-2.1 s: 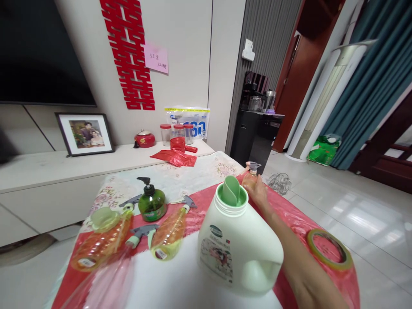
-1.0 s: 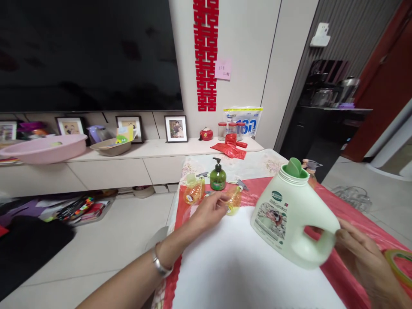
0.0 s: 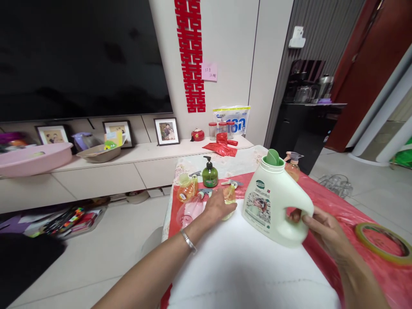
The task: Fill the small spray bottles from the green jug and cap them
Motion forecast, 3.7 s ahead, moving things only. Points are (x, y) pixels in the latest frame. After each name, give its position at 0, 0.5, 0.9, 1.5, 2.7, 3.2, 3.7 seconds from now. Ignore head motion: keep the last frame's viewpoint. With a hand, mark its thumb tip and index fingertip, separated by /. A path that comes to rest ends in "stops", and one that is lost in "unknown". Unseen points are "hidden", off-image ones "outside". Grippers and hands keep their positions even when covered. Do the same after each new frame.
large pale green detergent jug: (275, 202) (275, 200) hidden hidden (298, 200) (314, 220) (337, 249)
yellow-green spray bottle: (229, 203) (221, 231) (195, 269) (239, 227) (236, 227) stops
left hand: (235, 205)/(224, 193) (227, 234)/(217, 220) (199, 274)/(197, 242) (245, 250)/(230, 210) (237, 247)/(231, 213) stops

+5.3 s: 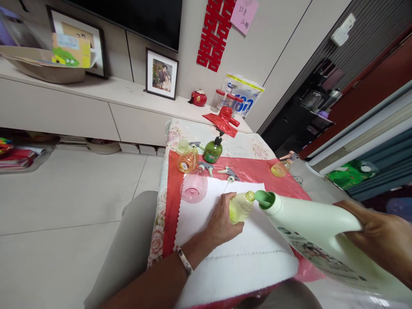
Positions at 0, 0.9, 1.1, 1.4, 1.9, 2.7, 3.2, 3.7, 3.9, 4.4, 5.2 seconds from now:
large pale green detergent jug: (325, 236) (329, 238) (331, 239) (331, 239) (333, 240) stops
right hand: (345, 233)/(334, 217) (352, 235)/(336, 219) (352, 234)/(336, 218) (354, 234)/(338, 218) (354, 235)/(339, 220) (355, 233)/(338, 223) (356, 236)/(340, 221) (357, 237)/(340, 222) (356, 235)/(339, 222) (358, 237)/(341, 221) (358, 238)/(341, 221)

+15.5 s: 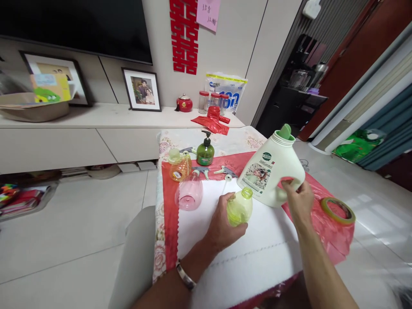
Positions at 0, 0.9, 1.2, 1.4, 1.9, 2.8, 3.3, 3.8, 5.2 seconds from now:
yellow-green spray bottle: (239, 209) (227, 200) (224, 199) (225, 199) (225, 198) (234, 205) (234, 206) (233, 207) (235, 210)
grey and pale yellow spray head: (227, 173) (227, 173) (224, 172) (218, 172) (225, 161) (262, 145) (278, 150) (259, 160) (239, 187)
left hand: (242, 225)/(235, 195) (233, 210)/(219, 187) (233, 208)/(217, 187) (234, 209)/(218, 186) (232, 210)/(218, 187) (236, 219)/(228, 194) (235, 219)/(228, 193) (235, 218)/(227, 192) (238, 197)/(241, 191)
right hand: (285, 182)/(290, 178) (223, 188)/(227, 188) (223, 191)/(228, 189) (223, 189)/(228, 188) (232, 182)/(233, 185) (249, 183)/(251, 183) (257, 181)/(256, 180) (244, 192)/(242, 193) (241, 198)/(238, 187)

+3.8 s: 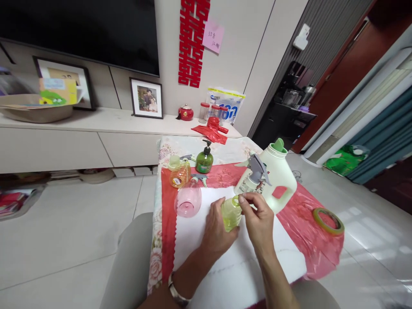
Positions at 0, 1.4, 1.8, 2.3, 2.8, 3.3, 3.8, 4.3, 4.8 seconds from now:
grey and pale yellow spray head: (256, 169) (240, 194) (237, 194) (234, 196) (236, 195) (239, 194) stops
left hand: (233, 225)/(225, 199) (237, 204)/(239, 199) (235, 209)/(231, 196) (232, 211)/(232, 197) (231, 212)/(230, 195) (231, 212)/(233, 194) (232, 211)/(234, 195) stops
right hand: (242, 198)/(240, 200) (239, 204)/(237, 194) (235, 202)/(235, 196) (232, 203)/(233, 195) (234, 205)/(235, 198) (235, 207)/(235, 197) (235, 206)/(236, 199) (234, 205)/(235, 200) (238, 205)/(234, 200)

